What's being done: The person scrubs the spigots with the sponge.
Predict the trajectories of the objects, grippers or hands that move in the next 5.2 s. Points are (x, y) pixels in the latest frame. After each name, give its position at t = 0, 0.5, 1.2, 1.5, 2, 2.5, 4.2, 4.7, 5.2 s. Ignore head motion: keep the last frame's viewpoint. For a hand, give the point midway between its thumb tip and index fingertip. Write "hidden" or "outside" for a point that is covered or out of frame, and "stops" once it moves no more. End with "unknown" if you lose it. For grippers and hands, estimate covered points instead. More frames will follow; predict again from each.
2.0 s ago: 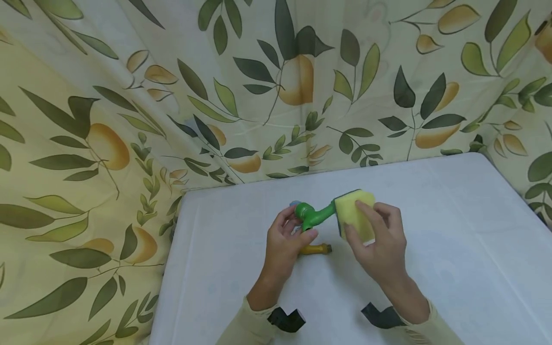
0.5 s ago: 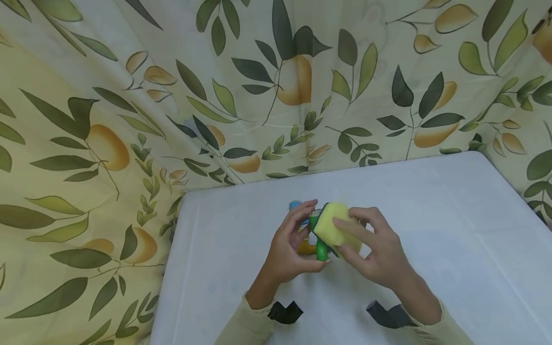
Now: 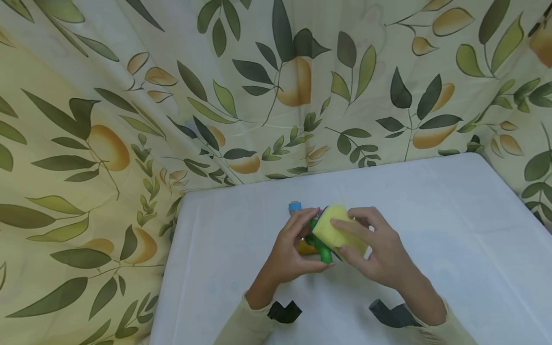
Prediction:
green spigot: (319, 242) (318, 239) (312, 241) (311, 234) (320, 238) (316, 242) (310, 229) (312, 237) (319, 250)
left hand: (336, 235) (335, 235) (332, 230) (330, 227) (321, 235) (321, 236) (314, 231) (321, 230) (331, 234)

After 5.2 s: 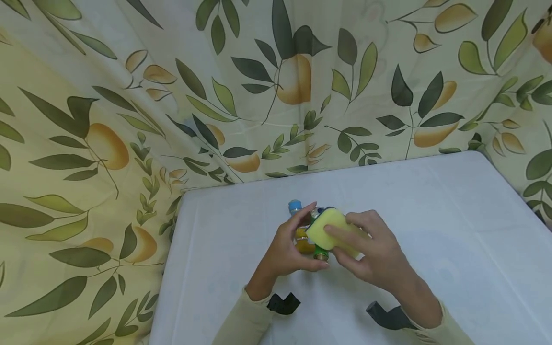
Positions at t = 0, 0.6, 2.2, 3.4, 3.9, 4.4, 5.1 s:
green spigot: (319, 249) (318, 240) (306, 225) (306, 221) (313, 223) (315, 222) (317, 230)
yellow scrub sponge: (333, 232) (341, 227) (338, 225) (349, 218) (350, 216) (346, 206) (334, 214)
left hand: (331, 234) (335, 243) (321, 220) (311, 213) (320, 223) (328, 230) (330, 232)
right hand: (344, 233) (349, 224) (350, 222) (351, 226) (352, 220) (347, 211) (343, 209)

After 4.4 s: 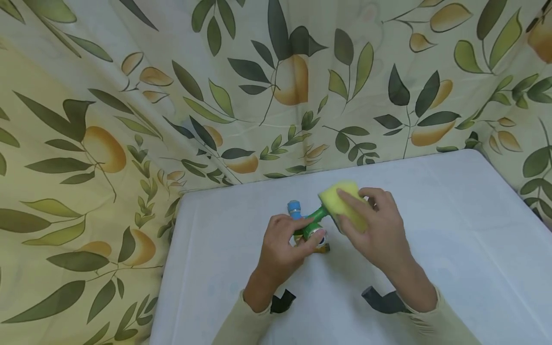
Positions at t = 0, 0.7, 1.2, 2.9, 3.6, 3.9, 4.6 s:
green spigot: (314, 222) (315, 230) (303, 216) (301, 220) (290, 189) (296, 191) (295, 192)
yellow scrub sponge: (344, 206) (332, 214) (349, 206) hidden (365, 207) (365, 210) (361, 214)
left hand: (327, 230) (329, 233) (305, 212) (308, 212) (295, 180) (300, 183) (299, 182)
right hand: (346, 211) (342, 210) (354, 203) unknown

